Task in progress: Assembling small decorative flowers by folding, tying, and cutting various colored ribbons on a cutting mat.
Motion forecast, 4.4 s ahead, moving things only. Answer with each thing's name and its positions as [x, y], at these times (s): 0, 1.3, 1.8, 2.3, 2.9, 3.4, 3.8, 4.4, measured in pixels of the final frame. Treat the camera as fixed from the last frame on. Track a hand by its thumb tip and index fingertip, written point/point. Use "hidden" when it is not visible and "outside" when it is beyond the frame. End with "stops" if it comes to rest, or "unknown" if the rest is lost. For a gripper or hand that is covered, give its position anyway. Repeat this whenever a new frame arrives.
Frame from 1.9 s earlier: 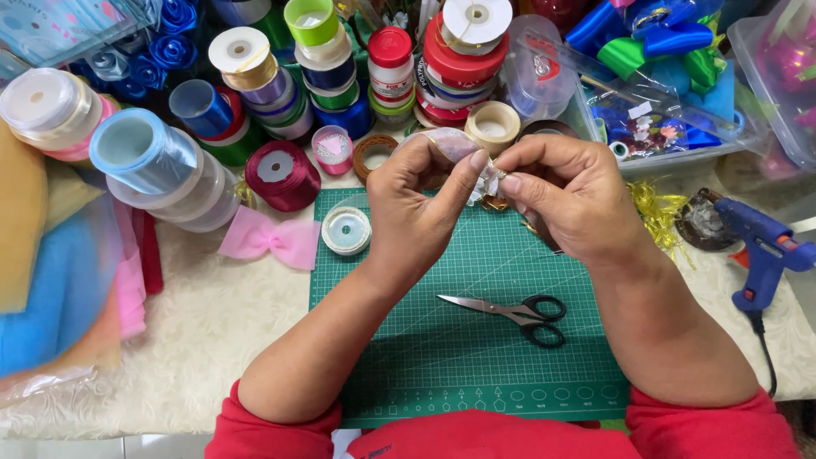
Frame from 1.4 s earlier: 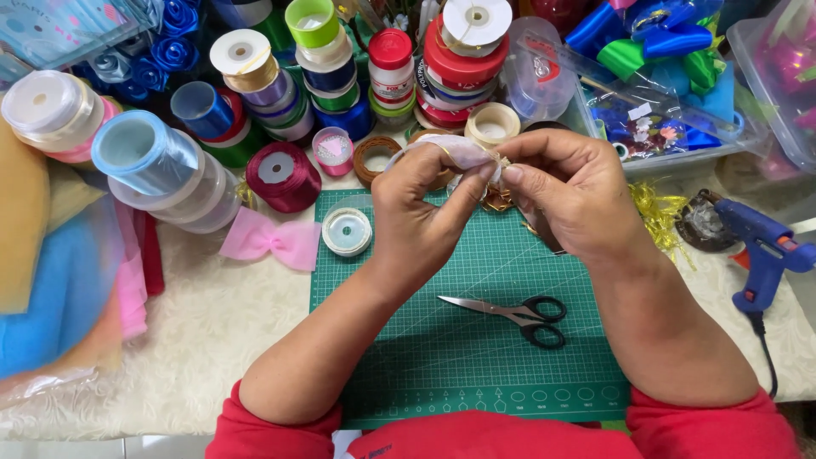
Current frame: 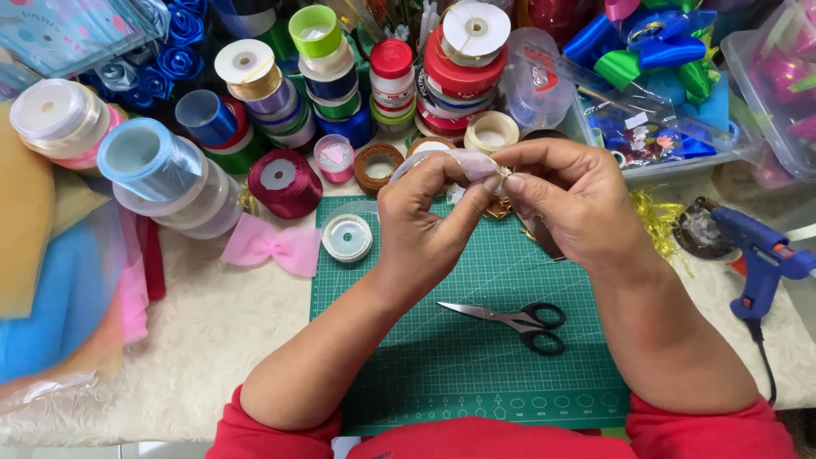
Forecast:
left hand: [492, 178]/[489, 176] [493, 179]/[489, 173] [480, 166]/[475, 170] [494, 183]/[491, 173] [493, 165]/[485, 171] [478, 163]/[485, 148] [487, 165]/[481, 152] [477, 155]/[477, 153]
right hand: [504, 180]/[493, 156] [507, 176]/[497, 162] [501, 189]/[494, 179] [505, 178]/[492, 157] [502, 190]/[497, 177] [496, 196]/[494, 186] [502, 181]/[499, 171] [499, 184]/[492, 165]

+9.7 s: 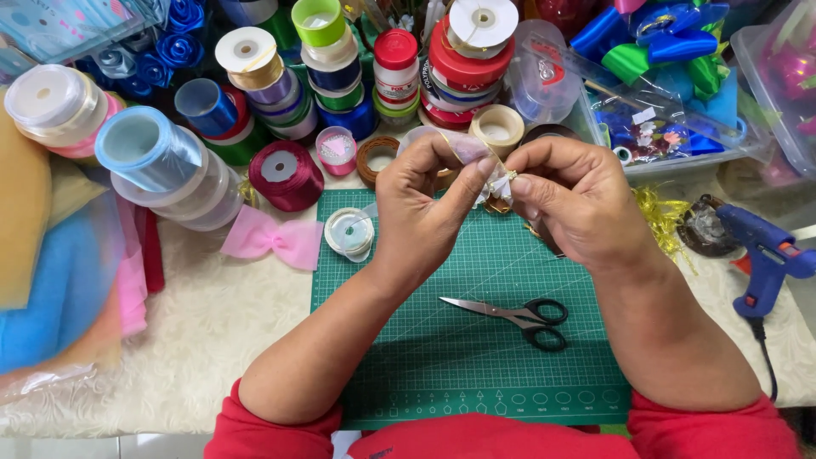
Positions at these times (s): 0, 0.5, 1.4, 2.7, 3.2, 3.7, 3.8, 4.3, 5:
left hand: [489, 155]/[481, 159] [505, 168]/[491, 166] [488, 157]/[474, 166] [494, 158]/[485, 150] [490, 154]/[484, 151] [489, 159]/[475, 169] [491, 160]/[481, 170] [488, 153]/[483, 147] [495, 156]/[488, 152]
right hand: [511, 184]/[503, 170] [510, 175]/[499, 157] [504, 178]/[495, 158] [512, 176]/[505, 151] [508, 180]/[502, 161] [505, 176]/[496, 156] [511, 177]/[502, 156] [509, 172]/[499, 152] [508, 182]/[502, 163]

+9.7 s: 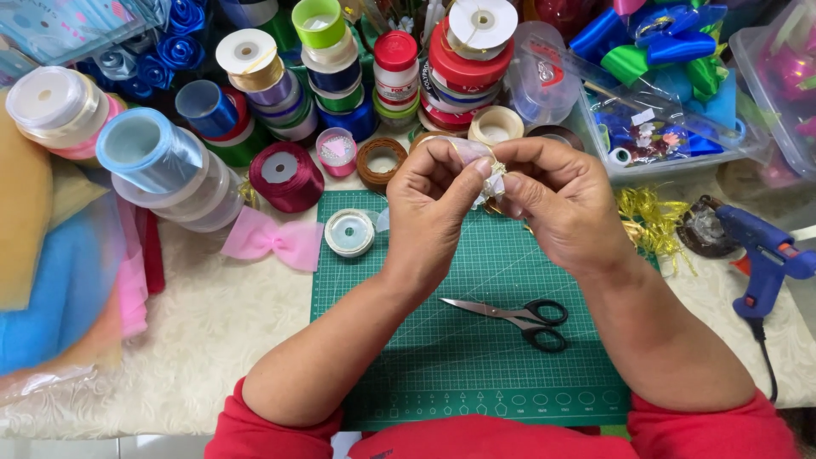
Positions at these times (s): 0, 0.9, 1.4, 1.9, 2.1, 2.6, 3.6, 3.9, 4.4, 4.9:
sheer white ribbon with gold edge: [491, 172] [485, 170] [480, 159] [492, 166] [490, 177] [488, 178] [488, 177] [486, 171] [491, 178] [494, 183]
left hand: [492, 157]/[476, 164] [486, 155]/[480, 148] [488, 157]/[486, 144] [494, 154]/[489, 152] [488, 154]/[485, 153] [486, 158]/[476, 163] [488, 168]/[483, 158] [495, 172]/[492, 166] [487, 164]/[480, 157] [487, 162]/[482, 157]
right hand: [499, 178]/[492, 156] [503, 172]/[494, 155] [500, 173]/[497, 151] [510, 179]/[504, 154] [503, 187]/[503, 162] [500, 195]/[500, 172] [504, 181]/[497, 163] [505, 181]/[496, 151] [513, 189]/[507, 169] [514, 192]/[507, 173]

